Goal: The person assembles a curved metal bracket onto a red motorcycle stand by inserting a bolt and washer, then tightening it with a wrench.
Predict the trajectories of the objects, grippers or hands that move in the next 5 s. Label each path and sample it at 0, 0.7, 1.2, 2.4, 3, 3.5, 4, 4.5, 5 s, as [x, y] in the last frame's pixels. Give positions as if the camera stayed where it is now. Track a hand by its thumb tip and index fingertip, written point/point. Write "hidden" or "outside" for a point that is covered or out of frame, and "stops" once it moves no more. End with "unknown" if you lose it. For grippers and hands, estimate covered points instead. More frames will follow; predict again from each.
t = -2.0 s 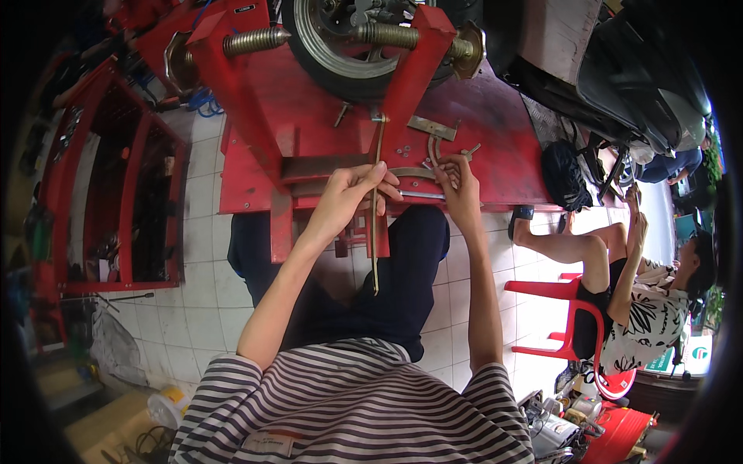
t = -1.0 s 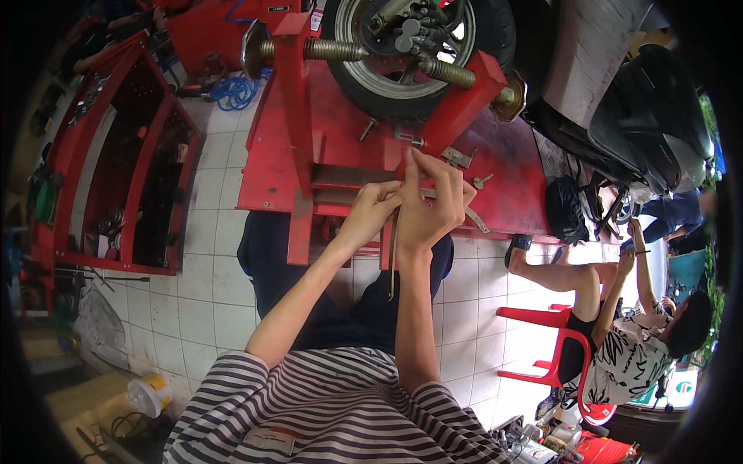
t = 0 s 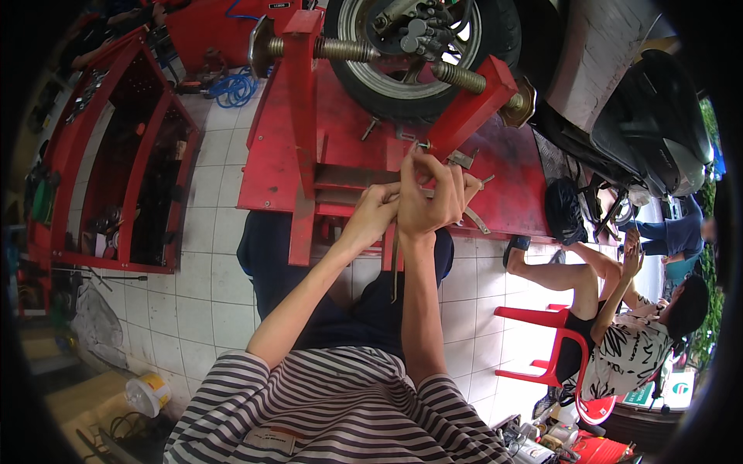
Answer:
long curved metal bracket: [396, 234] [399, 230] [399, 232] [398, 204] stops
left hand: [406, 198]/[413, 202] [412, 194]/[418, 200] [409, 192]/[414, 199] [393, 219]/[382, 214] [429, 222]/[431, 208] [426, 207]/[431, 192] [434, 212]/[434, 197] [384, 166]/[383, 168] [411, 145]/[407, 134]
right hand: [413, 154]/[419, 156] [418, 157]/[421, 138] [420, 164]/[425, 148] [435, 173]/[454, 149] [453, 210]/[458, 206] [450, 214]/[458, 212] [456, 216]/[465, 217] [440, 185]/[457, 169] [417, 159]/[435, 149]

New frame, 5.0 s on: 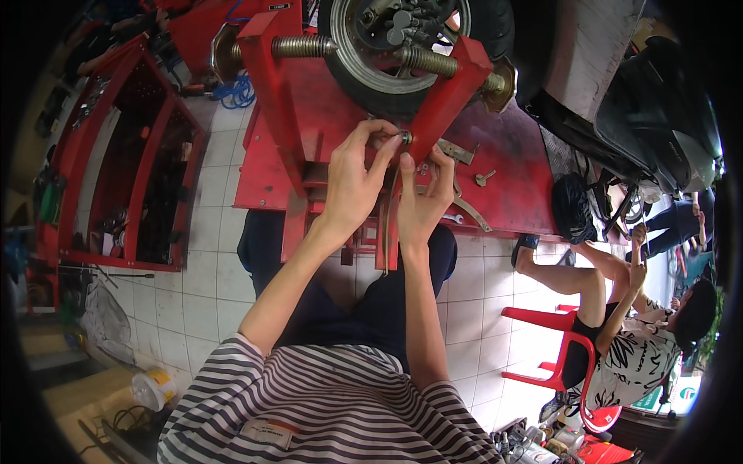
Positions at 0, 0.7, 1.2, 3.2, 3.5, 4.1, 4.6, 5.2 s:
silver combination wrench: [450, 217] [450, 217] [450, 217] [450, 217] [450, 217] [450, 217] [450, 217] [503, 206]
left hand: [395, 141]/[391, 129] [393, 142]/[393, 130] [395, 137]/[383, 124] [396, 141]/[394, 133] [391, 141]/[393, 133] [403, 206]/[396, 197] [418, 217]/[434, 198] [412, 216]/[423, 198]
right hand: [403, 155]/[424, 144] [401, 156]/[419, 149] [401, 156]/[420, 149] [399, 160]/[420, 146] [398, 160]/[418, 146] [448, 194]/[463, 182] [463, 222]/[467, 219] [458, 220]/[460, 217]

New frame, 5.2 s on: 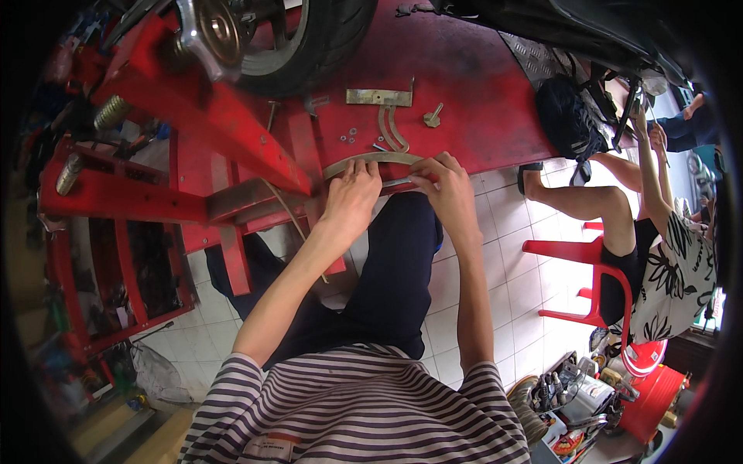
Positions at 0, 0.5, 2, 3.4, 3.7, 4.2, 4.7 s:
silver combination wrench: [396, 182] [399, 159] [120, 309] [150, 280] [153, 281] [168, 265] [197, 253]
small silver hex nut: hidden hidden [238, 147] [266, 130] [247, 140] [238, 147] [226, 153]
left hand: [360, 191]/[366, 166] [389, 183]/[386, 176] [235, 186]/[259, 207] [231, 187]/[259, 207] [219, 194]/[236, 220] [216, 174]/[205, 190] [204, 169]/[202, 185]
right hand: [414, 179]/[418, 173] [416, 186]/[420, 182] [283, 139]/[292, 104] [284, 139]/[295, 105] [283, 140]/[289, 103] [277, 141]/[284, 103] [280, 140]/[280, 105]

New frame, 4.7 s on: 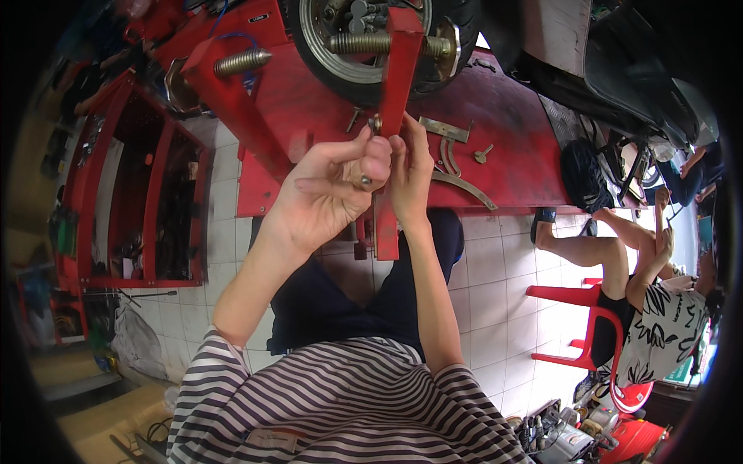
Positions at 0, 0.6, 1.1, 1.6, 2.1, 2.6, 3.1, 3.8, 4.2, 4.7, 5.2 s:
silver combination wrench: [368, 172] [374, 166] [350, 173] [358, 171] [361, 162] [373, 170] [348, 172] [359, 166] [368, 161] [374, 166] [372, 157]
left hand: [359, 126]/[367, 133] [366, 158]/[375, 197] [338, 159]/[355, 187] [348, 150]/[358, 174] [356, 145]/[357, 170] [363, 160]/[375, 204] [345, 172]/[363, 191] [351, 169]/[362, 193] [359, 164]/[361, 184] [362, 169]/[374, 199] [353, 163]/[369, 189]
right hand: [391, 134]/[397, 109] [396, 134]/[404, 113] [398, 134]/[405, 115] [397, 135]/[400, 133] [394, 135]/[396, 139] [400, 135]/[404, 139] [400, 135]/[406, 139] [398, 139]/[402, 140] [398, 138]/[401, 138] [400, 136]/[406, 141] [400, 137]/[403, 135]

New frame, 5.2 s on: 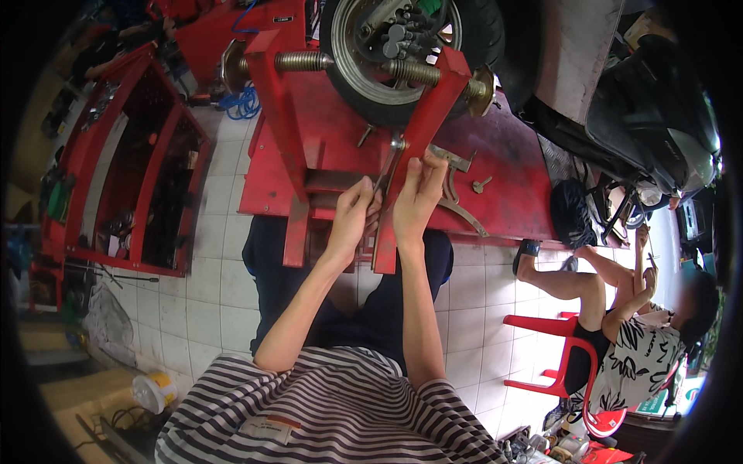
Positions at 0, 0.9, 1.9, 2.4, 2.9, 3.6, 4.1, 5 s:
silver combination wrench: [384, 174] [388, 181] [386, 178] [386, 183] [384, 183] [387, 178] [371, 173] [381, 191]
left hand: [366, 177]/[377, 203] [376, 180]/[382, 213] [371, 187]/[377, 210] [376, 199]/[378, 219] [374, 182]/[381, 209] [378, 180]/[381, 208] [368, 183]/[379, 204] [368, 193]/[379, 220]
right hand: [413, 159]/[415, 157] [414, 158]/[415, 154] [416, 157]/[419, 162] [414, 159]/[416, 160] [413, 158]/[415, 161] [415, 159]/[418, 158] [417, 157]/[431, 146] [410, 159]/[414, 159]

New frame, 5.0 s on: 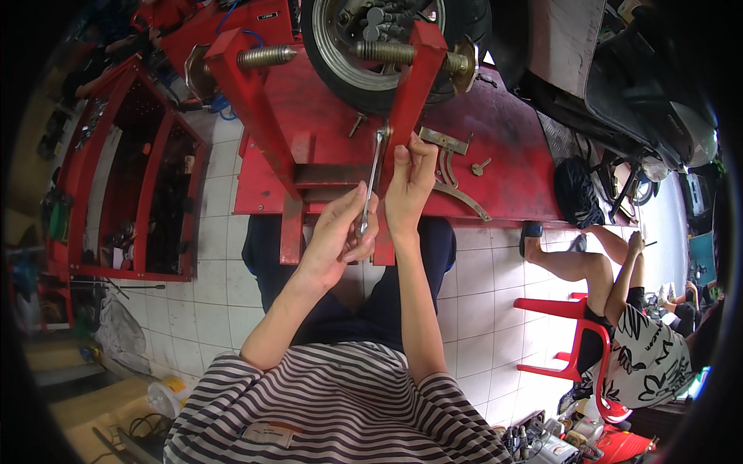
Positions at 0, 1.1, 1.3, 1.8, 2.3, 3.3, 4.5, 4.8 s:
silver combination wrench: [370, 182] [374, 162] [374, 162] [376, 174] [377, 165] [353, 168] [381, 178] [368, 171]
left hand: [357, 185]/[371, 212] [359, 164]/[365, 177] [359, 161]/[367, 181] [364, 182]/[369, 211] [364, 169]/[372, 197] [349, 177]/[362, 198] [369, 173]/[378, 199] [354, 171]/[361, 196]
right hand: [400, 146]/[405, 146] [401, 144]/[403, 147] [399, 144]/[403, 148] [403, 146]/[407, 147] [405, 144]/[415, 139] stops

